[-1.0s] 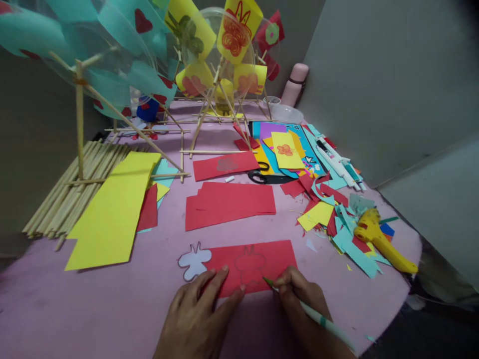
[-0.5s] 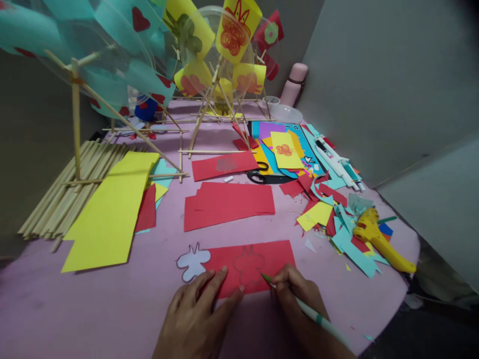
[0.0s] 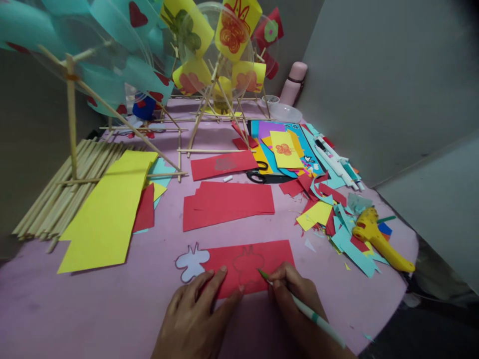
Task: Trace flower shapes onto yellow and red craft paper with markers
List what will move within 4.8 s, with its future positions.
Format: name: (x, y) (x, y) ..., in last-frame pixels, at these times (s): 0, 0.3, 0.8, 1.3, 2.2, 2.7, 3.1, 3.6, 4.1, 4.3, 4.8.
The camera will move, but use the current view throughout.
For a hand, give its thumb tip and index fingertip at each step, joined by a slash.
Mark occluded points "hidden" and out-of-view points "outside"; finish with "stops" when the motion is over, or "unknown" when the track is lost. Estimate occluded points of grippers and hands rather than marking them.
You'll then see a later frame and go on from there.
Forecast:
white marker with green tip and band: (302, 307) (301, 307) (304, 305) (305, 307) (307, 301) (317, 302) (319, 301) (312, 310) (307, 321) (306, 318) (307, 323)
left hand: (211, 309)/(239, 291) (209, 308)/(238, 292) (209, 309)/(237, 292) (210, 309)/(236, 292) (208, 308)/(238, 292) (219, 304)/(228, 285) (218, 305)/(228, 286) (219, 308)/(231, 288) (212, 308)/(234, 291) stops
right hand: (274, 282)/(272, 293) (273, 282)/(271, 292) (275, 279)/(275, 292) (276, 279)/(273, 290) (277, 275)/(278, 287) (278, 273)/(280, 283) (282, 272)/(282, 279) (278, 285)/(278, 296) (274, 297)/(276, 309) (275, 297)/(277, 307) (275, 299)/(275, 312)

